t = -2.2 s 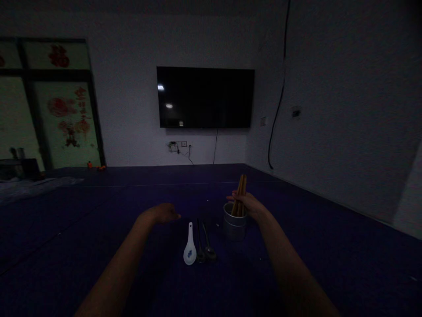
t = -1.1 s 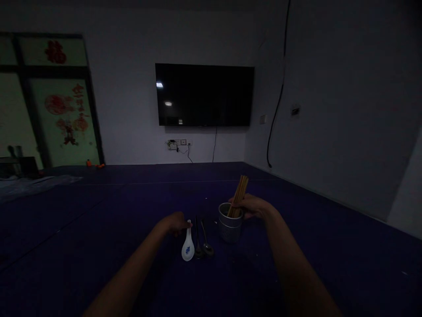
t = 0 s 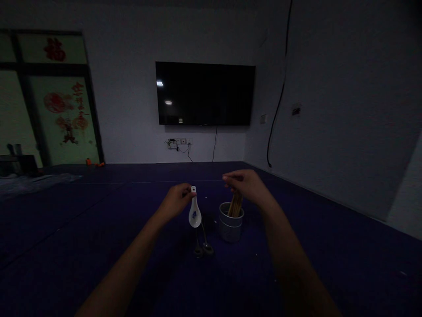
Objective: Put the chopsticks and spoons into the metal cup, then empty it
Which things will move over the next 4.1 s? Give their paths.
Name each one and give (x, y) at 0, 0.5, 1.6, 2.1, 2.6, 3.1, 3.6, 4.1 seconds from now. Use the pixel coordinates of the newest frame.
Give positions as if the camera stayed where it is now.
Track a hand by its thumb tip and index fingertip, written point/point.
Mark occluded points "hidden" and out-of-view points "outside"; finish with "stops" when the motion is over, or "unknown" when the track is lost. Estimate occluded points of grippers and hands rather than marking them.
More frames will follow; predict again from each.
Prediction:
white ceramic spoon: (194, 210) (213, 214) (234, 212) (236, 214) (240, 214) stops
metal spoon: (198, 243) (198, 243) (198, 243) (198, 236) (207, 216) (218, 190) (236, 195) hidden
left hand: (196, 193)/(195, 195) (212, 195)/(213, 197) (199, 233)/(196, 231) (201, 238)/(199, 237) unknown
right hand: (223, 179)/(221, 179) (211, 187)/(211, 193) (237, 208)/(239, 211) (240, 212)/(237, 212) (231, 198)/(235, 205) (217, 172)/(219, 186) (239, 170)/(238, 178) (228, 189)/(230, 197)

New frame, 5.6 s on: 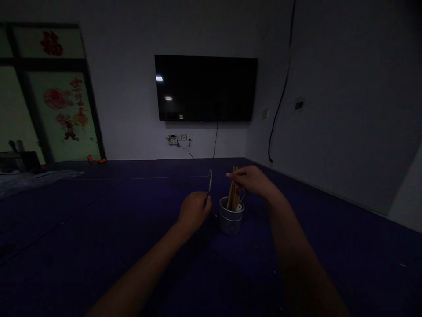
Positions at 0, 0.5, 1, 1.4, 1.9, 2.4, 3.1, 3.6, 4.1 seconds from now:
bunch of wooden chopsticks: (234, 190) (234, 190) (234, 190) (234, 190) (234, 190) (236, 188) (276, 183) (279, 183) (279, 184)
metal spoon: (209, 188) (223, 185) (231, 195) (231, 197) (228, 195) (227, 195) (263, 192) stops
metal cup: (231, 217) (231, 217) (231, 217) (231, 217) (231, 217) (232, 216) (265, 206) (269, 205) (268, 207)
left hand: (209, 199)/(207, 206) (216, 196)/(213, 202) (209, 201)/(206, 208) (208, 201)/(204, 208) (203, 201)/(194, 212) (197, 222)/(190, 222) (192, 214)/(185, 220) (194, 213)/(186, 223) (197, 218)/(188, 214)
right hand: (227, 175)/(232, 186) (222, 171)/(230, 179) (230, 185)/(232, 192) (231, 194)/(231, 197) (255, 162)/(263, 160) (224, 225)/(239, 199) (254, 207)/(267, 197) (256, 207)/(272, 197) (266, 212)/(296, 199)

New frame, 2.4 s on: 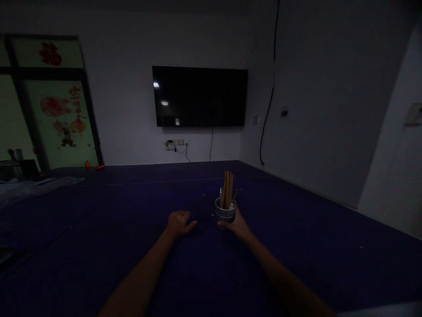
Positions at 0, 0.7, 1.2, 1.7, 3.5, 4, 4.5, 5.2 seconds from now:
bunch of wooden chopsticks: (228, 189) (261, 184) (265, 184) stops
metal spoon: (221, 195) (252, 192) (256, 192) stops
metal cup: (225, 213) (253, 204) (257, 203) stops
left hand: (195, 221)/(189, 221) (191, 214)/(185, 220) (192, 213)/(185, 222) (196, 217)/(187, 214) (196, 224)/(204, 211) (194, 239)/(203, 225) (194, 242)/(203, 228) (197, 241)/(204, 230)
right hand: (219, 222)/(232, 199) (245, 206)/(257, 197) (247, 206)/(261, 196) (255, 209)/(280, 198) unknown

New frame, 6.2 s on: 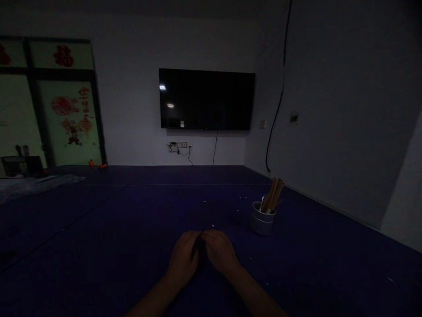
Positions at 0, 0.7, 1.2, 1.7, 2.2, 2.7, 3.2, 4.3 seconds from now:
bunch of wooden chopsticks: (273, 195) (273, 195) (269, 194) (216, 194) (176, 201) (152, 197) (152, 193) hidden
white ceramic spoon: hidden hidden hidden (226, 212) (189, 217) (165, 210) (162, 207) hidden
metal spoon: hidden hidden hidden hidden (189, 206) (163, 199) stops
metal spoon: (262, 203) (262, 203) (259, 200) (209, 200) (171, 209) (145, 204) (146, 200) hidden
metal cup: (263, 218) (263, 218) (261, 214) (215, 219) (176, 228) (155, 220) stops
left hand: (194, 249)/(204, 234) (190, 241)/(196, 239) (190, 241)/(196, 240) (199, 244)/(190, 220) (190, 231)/(177, 214) (167, 221)/(151, 210) (164, 219)/(151, 205) unknown
right hand: (208, 241)/(197, 239) (256, 218)/(255, 207) (257, 217)/(254, 212) (220, 224)/(215, 222) (187, 233)/(179, 223) (195, 236)/(188, 231) (190, 241)/(183, 239) (187, 242)/(180, 243)

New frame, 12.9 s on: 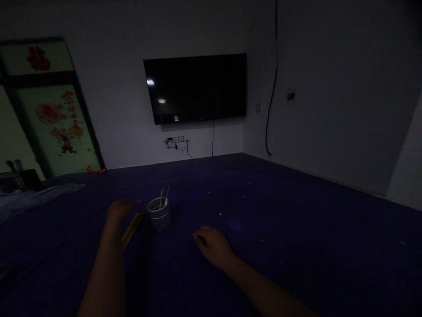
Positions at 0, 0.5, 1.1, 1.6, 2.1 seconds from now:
left hand: (139, 203)/(130, 205) (168, 196)/(159, 186) (166, 197)/(166, 195) (162, 196)/(163, 193) unknown

